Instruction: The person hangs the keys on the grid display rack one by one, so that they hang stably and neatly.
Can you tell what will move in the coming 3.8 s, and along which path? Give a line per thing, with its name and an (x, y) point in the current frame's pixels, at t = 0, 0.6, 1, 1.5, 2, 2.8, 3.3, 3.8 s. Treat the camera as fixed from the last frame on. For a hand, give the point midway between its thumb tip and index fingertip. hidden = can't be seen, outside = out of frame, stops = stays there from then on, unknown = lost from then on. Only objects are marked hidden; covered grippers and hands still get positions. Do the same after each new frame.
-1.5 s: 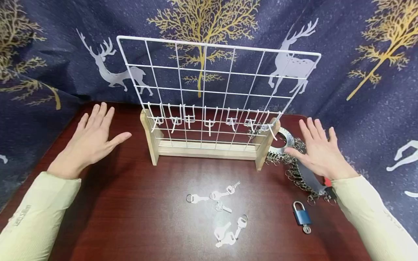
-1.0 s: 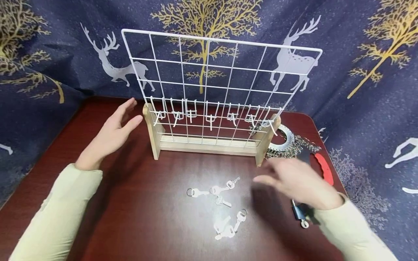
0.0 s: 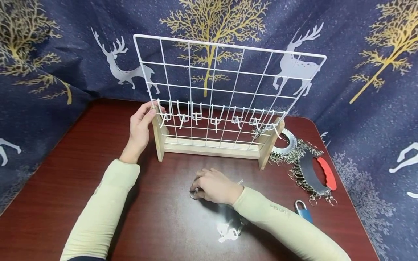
silver key with ring: (195, 195) (196, 199) (193, 195) (181, 172) (169, 145) (164, 137) (163, 134) (164, 126)
right hand: (191, 197) (190, 194) (190, 190) (181, 170) (171, 143) (163, 131) (163, 129) (168, 133)

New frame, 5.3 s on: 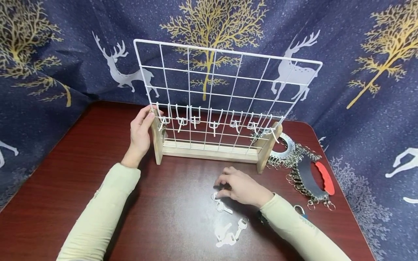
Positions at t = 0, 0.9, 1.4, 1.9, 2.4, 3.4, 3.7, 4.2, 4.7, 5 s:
silver key with ring: (216, 196) (211, 192) (209, 189) (206, 185) (203, 181) (185, 147) (182, 145) (177, 140) (178, 137) (179, 130)
right hand: (215, 193) (212, 194) (216, 198) (214, 194) (208, 180) (186, 147) (183, 142) (180, 137) (182, 136) (184, 136)

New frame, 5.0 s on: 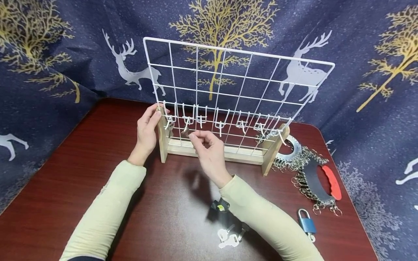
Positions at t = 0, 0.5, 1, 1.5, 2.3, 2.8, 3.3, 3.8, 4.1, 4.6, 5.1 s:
silver key with ring: hidden (235, 193) (235, 193) (237, 190) (231, 188) (229, 188) (211, 173) (201, 151) (197, 148) (199, 139) (200, 138)
right hand: (190, 135) (202, 153) (228, 186) (236, 191) (232, 187) (231, 184) (214, 172) (201, 153) (198, 144) (201, 132) (200, 130)

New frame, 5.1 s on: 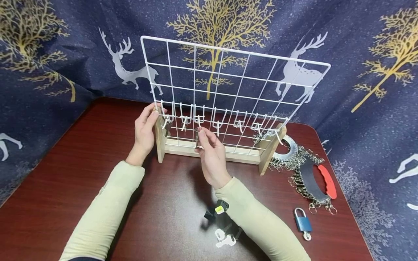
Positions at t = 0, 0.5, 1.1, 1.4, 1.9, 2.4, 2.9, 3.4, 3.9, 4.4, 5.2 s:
silver key with ring: (197, 138) (199, 136) (198, 127) stops
silver key with ring: (224, 208) (224, 208) (224, 208) (224, 208) (222, 204) (221, 203) (221, 199) (214, 185) (218, 161) (219, 148) (218, 145)
right hand: (198, 130) (199, 129) (203, 163) (218, 185) (216, 205) (217, 202) (216, 194) (215, 184) (220, 156) (223, 140) (221, 137)

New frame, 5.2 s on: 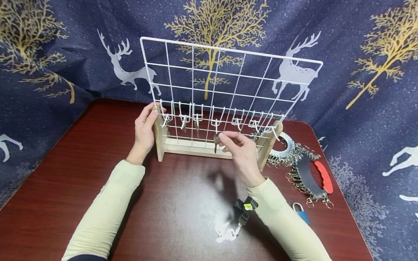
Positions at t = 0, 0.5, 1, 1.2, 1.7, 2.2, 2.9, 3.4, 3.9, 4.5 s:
silver key with ring: (216, 143) (216, 129) stops
silver key with ring: (223, 229) (223, 229) (223, 229) (223, 229) (218, 227) (218, 228) (218, 219) (219, 184) (232, 153) (238, 141)
right hand: (220, 135) (221, 142) (233, 187) (225, 214) (214, 234) (218, 226) (217, 212) (223, 184) (237, 150) (243, 137)

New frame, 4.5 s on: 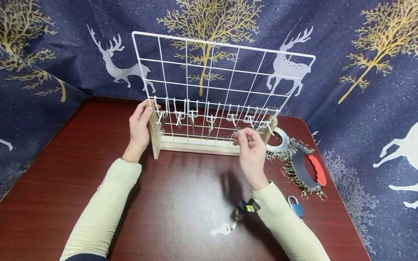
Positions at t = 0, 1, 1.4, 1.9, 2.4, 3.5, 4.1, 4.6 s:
silver key with ring: (233, 137) (232, 133) (232, 126) stops
silver key with ring: (222, 230) (222, 230) (222, 230) (222, 230) (222, 230) (219, 222) (222, 199) (238, 167)
right hand: (238, 133) (236, 129) (237, 134) (222, 189) (226, 234) (225, 221) (224, 200) (241, 163)

